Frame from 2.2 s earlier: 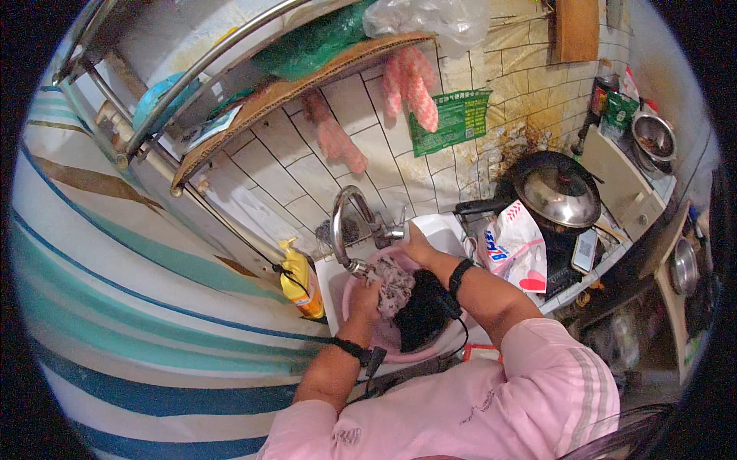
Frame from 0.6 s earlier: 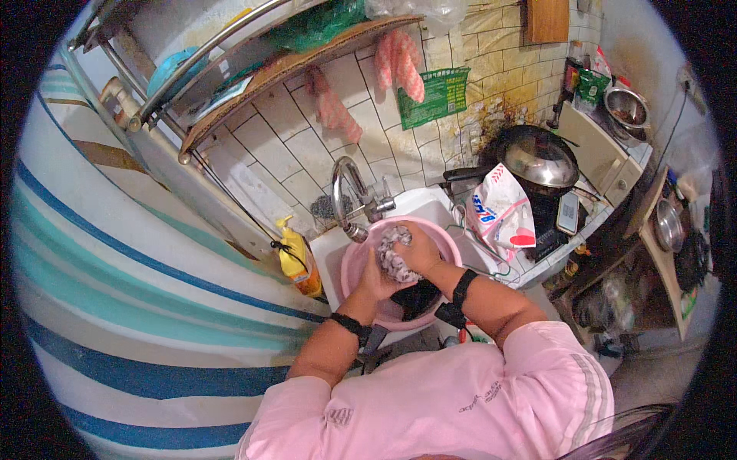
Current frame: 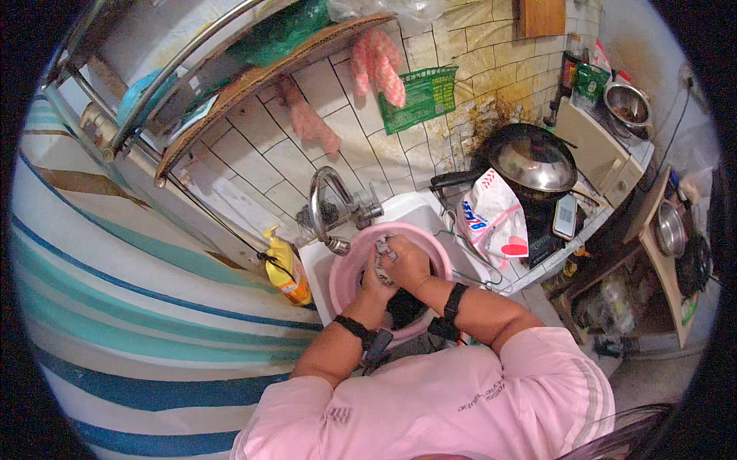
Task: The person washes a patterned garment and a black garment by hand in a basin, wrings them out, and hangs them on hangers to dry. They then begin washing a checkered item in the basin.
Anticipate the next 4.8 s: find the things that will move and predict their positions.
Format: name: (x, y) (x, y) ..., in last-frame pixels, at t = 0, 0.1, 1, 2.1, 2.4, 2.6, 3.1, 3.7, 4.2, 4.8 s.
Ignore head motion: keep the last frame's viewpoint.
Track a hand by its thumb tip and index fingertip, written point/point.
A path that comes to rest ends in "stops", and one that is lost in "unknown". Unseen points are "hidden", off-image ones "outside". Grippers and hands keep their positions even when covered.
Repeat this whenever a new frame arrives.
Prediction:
pink cactus-patterned shirt: (383, 260) (382, 263) (402, 266) (399, 266) (402, 253) (394, 247) (383, 257) (386, 288) (385, 287) (377, 294)
pink clothes hanger: (487, 233) (487, 233) (487, 233) (487, 233) (487, 233) (487, 233) (487, 233) (487, 233) (486, 234) (485, 264)
left hand: (375, 251)/(387, 242) (385, 253)/(397, 245) (398, 244)/(397, 236) (397, 245)/(393, 238) (400, 242)/(391, 231) (384, 228)/(386, 225) (373, 240)/(391, 234) (359, 254)/(375, 250) (352, 249)/(371, 247) (354, 252)/(374, 255)
right hand: (387, 254)/(390, 248) (383, 260)/(387, 253) (411, 247)/(412, 229) (392, 273)/(389, 256) (409, 224)/(389, 235) (397, 223)/(397, 227) (381, 256)/(388, 249) (464, 266)/(464, 258) (468, 267)/(470, 262) (496, 305)/(494, 290)

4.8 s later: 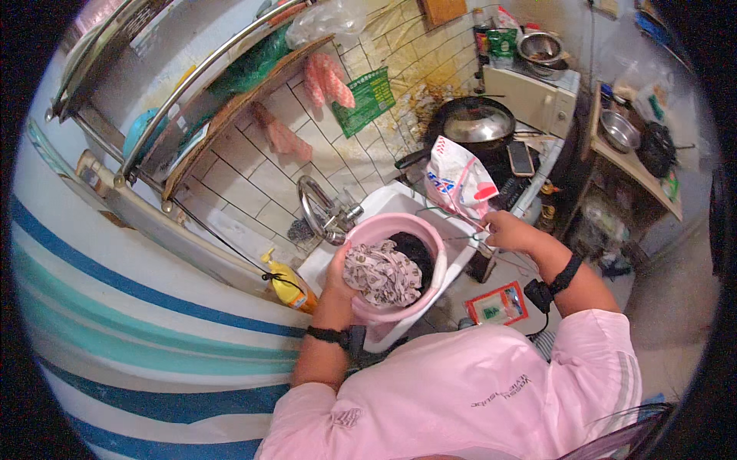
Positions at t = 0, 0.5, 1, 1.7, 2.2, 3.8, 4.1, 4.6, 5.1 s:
pink cactus-patterned shirt: (382, 274) (427, 306) (468, 320) (518, 374) (529, 376) (548, 360) (561, 405) (541, 374) (508, 365)
pink clothes hanger: (463, 205) (439, 318) (501, 342) (633, 328) (690, 287) (682, 363) (669, 380) hidden (654, 346)
left hand: (349, 242)/(367, 240) (424, 272)/(432, 244) (459, 274)/(476, 256) (476, 294)/(507, 289) (485, 354)/(483, 324) (506, 244)/(496, 248) (529, 340)/(512, 322) (538, 318)/(541, 301) (557, 264)/(565, 270)
right hand: (489, 242)/(482, 231) (485, 334)/(469, 317) (509, 362)/(503, 343) (595, 366)/(597, 346) (628, 346)/(629, 330) (646, 350)/(645, 357) (638, 332)/(635, 342) (662, 339)/(658, 353) (587, 355)/(606, 337)

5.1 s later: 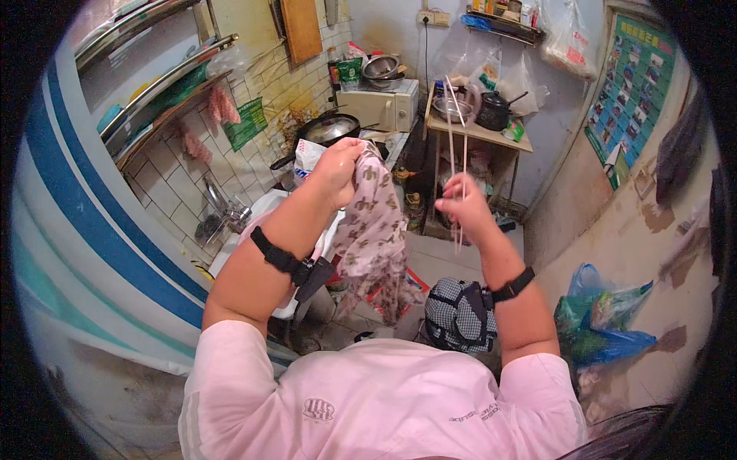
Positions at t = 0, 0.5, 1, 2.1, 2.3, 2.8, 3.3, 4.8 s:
pink cactus-patterned shirt: (373, 230) (380, 232) (393, 241) (369, 246) (381, 256) (378, 246) (414, 252) (438, 252)
pink clothes hanger: (457, 149) (451, 142) (393, 100) (417, 124) (399, 126) (463, 214) (452, 242) (428, 172)
left hand: (365, 144)/(371, 145) (349, 140)/(356, 140) (360, 183)/(347, 178) (359, 187)/(359, 171) (396, 217)/(395, 198) (363, 165)/(382, 178) (424, 215)/(420, 220) (373, 176)/(389, 159)
right hand: (437, 209)/(445, 194) (416, 227)/(418, 215) (401, 157)/(414, 164) (430, 175)/(431, 179) (407, 164)/(406, 167) (514, 262)/(489, 262) (476, 279)/(464, 288) (507, 223)/(510, 213)

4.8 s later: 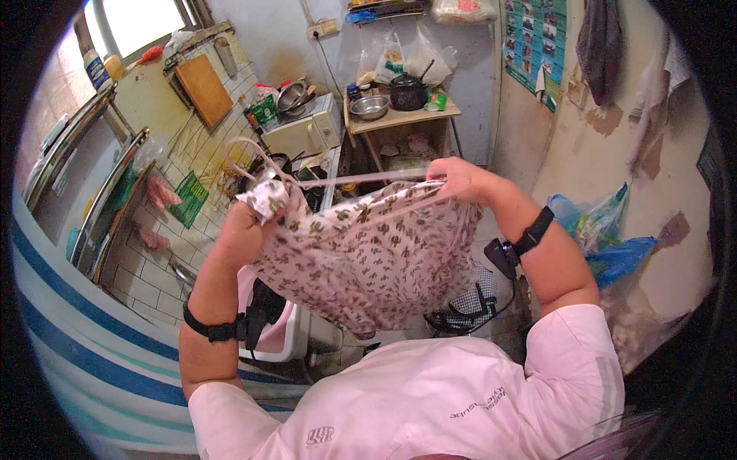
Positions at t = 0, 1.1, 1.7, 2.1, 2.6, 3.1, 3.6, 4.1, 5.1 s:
pink cactus-patterned shirt: (368, 255) (413, 281) (480, 383) (581, 448) hidden hidden hidden hidden outside
pink clothes hanger: (328, 187) (392, 229) (550, 367) hidden hidden hidden hidden hidden hidden
left hand: (278, 214)/(285, 194) (340, 231)/(366, 221) (507, 333)/(538, 335) (598, 415)/(614, 413) outside (541, 437)/(548, 435) (541, 406)/(546, 404) (560, 414)/(561, 411) unknown
right hand: (432, 198)/(433, 186) (417, 271)/(440, 244) (555, 426)/(564, 415) unknown

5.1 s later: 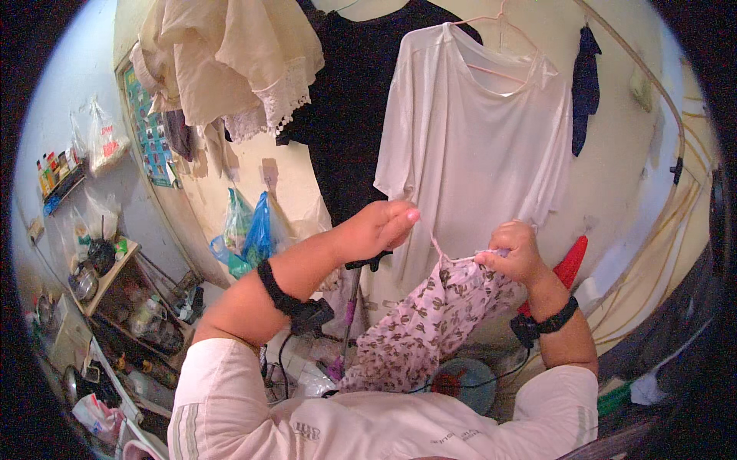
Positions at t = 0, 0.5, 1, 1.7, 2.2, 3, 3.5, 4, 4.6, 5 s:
pink cactus-patterned shirt: (428, 322) (468, 269) (483, 207) (412, 240) (412, 240) hidden hidden hidden hidden hidden
pink clothes hanger: (454, 261) (500, 169) (525, 107) hidden hidden hidden hidden hidden hidden hidden
left hand: (414, 210)/(398, 231) (359, 211)/(365, 200) (289, 264)/(293, 266) (227, 313)/(230, 318) (138, 421)/(137, 420) outside outside outside unknown
right hand: (480, 257)/(498, 253) (527, 178)/(544, 190) (547, 112)/(561, 127) (460, 175)/(458, 165) (202, 277)/(193, 278) (106, 336)/(102, 338) (120, 439)/(120, 440) outside unknown

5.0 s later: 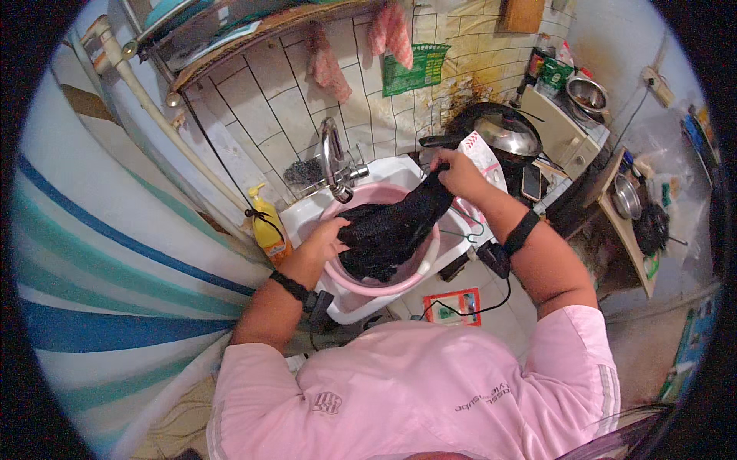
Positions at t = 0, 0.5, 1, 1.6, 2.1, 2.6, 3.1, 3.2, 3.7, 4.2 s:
black garment: (389, 233) (379, 247) (377, 242) (380, 247) (378, 251) (378, 245) (377, 246) (384, 242) (381, 127) (395, 179)
left hand: (349, 223)/(350, 222) (344, 271)/(359, 256) (342, 255)/(340, 245) (364, 257)/(371, 245) (357, 254)/(365, 249) (373, 256)/(374, 241) (358, 262)/(362, 247) (356, 260)/(367, 247) (301, 92)/(333, 23) (363, 155)/(372, 114)
right hand: (442, 177)/(434, 169) (403, 248)/(403, 243) (392, 212)/(389, 209) (388, 241)/(381, 233) (397, 236)/(393, 227) (384, 253)/(381, 238) (403, 250)/(393, 226) (414, 244)/(401, 216) (457, 45)/outside (432, 130)/(412, 89)

